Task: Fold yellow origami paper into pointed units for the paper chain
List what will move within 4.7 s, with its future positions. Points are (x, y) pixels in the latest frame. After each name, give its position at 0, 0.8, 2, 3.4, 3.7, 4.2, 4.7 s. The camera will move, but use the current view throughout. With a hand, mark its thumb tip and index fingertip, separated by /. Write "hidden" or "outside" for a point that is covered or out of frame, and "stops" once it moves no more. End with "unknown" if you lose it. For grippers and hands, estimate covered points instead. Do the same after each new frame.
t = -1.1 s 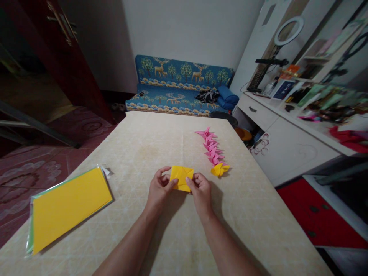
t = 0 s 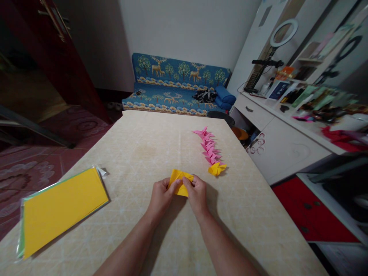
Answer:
left hand: (180, 181)/(179, 189) (176, 179)/(173, 191) (178, 180)/(176, 188) (177, 179)/(177, 185) (175, 177)/(173, 185) (171, 176)/(173, 181) (175, 178)/(174, 190)
right hand: (184, 178)/(183, 181) (184, 178)/(184, 177) (182, 178)/(181, 185) (180, 180)/(182, 190) (186, 177)/(185, 186) (186, 177)/(190, 188) (187, 175)/(189, 186)

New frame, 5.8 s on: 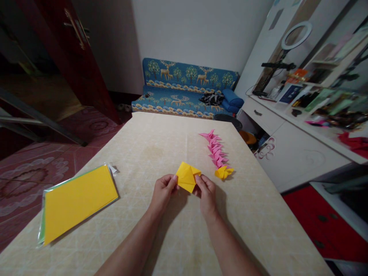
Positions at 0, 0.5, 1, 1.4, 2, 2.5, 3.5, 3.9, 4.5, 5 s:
folded yellow origami paper: (187, 176) (188, 185) (186, 183) (189, 180) (188, 185) (188, 188) (187, 190) (190, 187) (191, 188) (187, 182)
left hand: (179, 177)/(179, 187) (179, 177)/(177, 189) (178, 177)/(178, 187) (182, 180)/(183, 188) (181, 178)/(182, 185) (187, 184)/(185, 189) (181, 180)/(182, 185) (183, 179)/(185, 183) (185, 182)/(185, 171) (182, 178)/(182, 170)
right hand: (196, 178)/(195, 183) (205, 177)/(198, 173) (196, 180)/(196, 171) (195, 179)/(199, 169) (189, 187)/(190, 175) (191, 182)/(191, 182) (190, 182)/(192, 185) (194, 179)/(198, 187) (198, 177)/(198, 185) (196, 180)/(193, 183)

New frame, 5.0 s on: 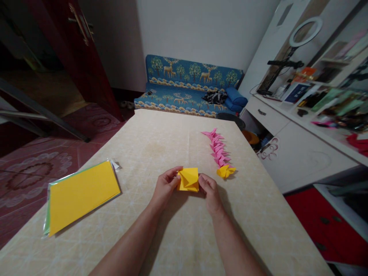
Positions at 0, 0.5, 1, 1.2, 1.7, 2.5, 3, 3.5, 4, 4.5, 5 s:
left hand: (184, 176)/(183, 168) (185, 176)/(184, 169) (184, 177)/(183, 168) (184, 176)/(183, 168) (186, 180)/(185, 168) (185, 179)/(184, 169) (181, 175)/(182, 167) (187, 182)/(186, 167) (190, 190)/(187, 167) (185, 179)/(186, 169) (185, 179)/(185, 171)
right hand: (198, 178)/(195, 181) (194, 184)/(192, 176) (193, 188)/(195, 168) (193, 190)/(195, 168) (193, 186)/(197, 166) (205, 176)/(196, 173) (193, 185)/(188, 177) (192, 184)/(189, 176) (192, 184)/(189, 177) (191, 186)/(187, 180) (193, 179)/(190, 183)

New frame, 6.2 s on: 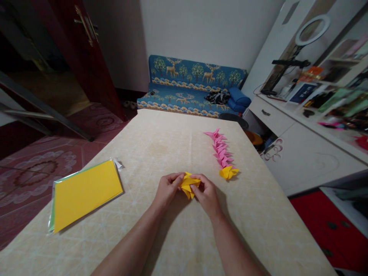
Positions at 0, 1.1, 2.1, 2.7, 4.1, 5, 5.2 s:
left hand: (185, 176)/(188, 175) (186, 184)/(185, 174) (187, 183)/(185, 176) (184, 186)/(188, 178) (186, 178)/(191, 173) (188, 180)/(193, 175) (191, 182)/(194, 176)
right hand: (192, 186)/(191, 178) (190, 189)/(195, 171) (191, 186)/(192, 178) (195, 186)/(193, 176) (198, 181)/(198, 172) stops

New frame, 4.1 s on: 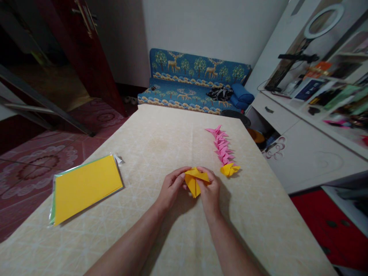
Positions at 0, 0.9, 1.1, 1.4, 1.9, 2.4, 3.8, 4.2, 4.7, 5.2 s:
left hand: (186, 174)/(192, 169) (189, 176)/(193, 172) (191, 178)/(195, 173) (192, 181)/(194, 173) (191, 178)/(193, 172) (191, 177)/(191, 172) (193, 182)/(194, 168) (192, 177)/(192, 167) (187, 173)/(190, 172) (194, 182)/(192, 172)

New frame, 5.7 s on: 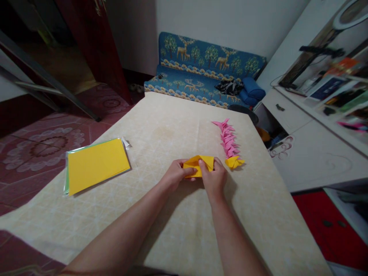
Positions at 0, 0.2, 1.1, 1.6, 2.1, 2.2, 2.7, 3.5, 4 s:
left hand: (199, 170)/(201, 165) (199, 171)/(200, 165) (200, 165)/(202, 162) (199, 165)/(201, 164) (194, 164)/(197, 162) (195, 164)/(197, 163) (198, 164)/(202, 162) (192, 153)/(198, 160) (198, 158)/(198, 162)
right hand: (203, 161)/(204, 162) (204, 159)/(205, 160) (203, 152)/(204, 156) (206, 154)/(204, 159) (203, 157)/(202, 157) (203, 158)/(202, 157) stops

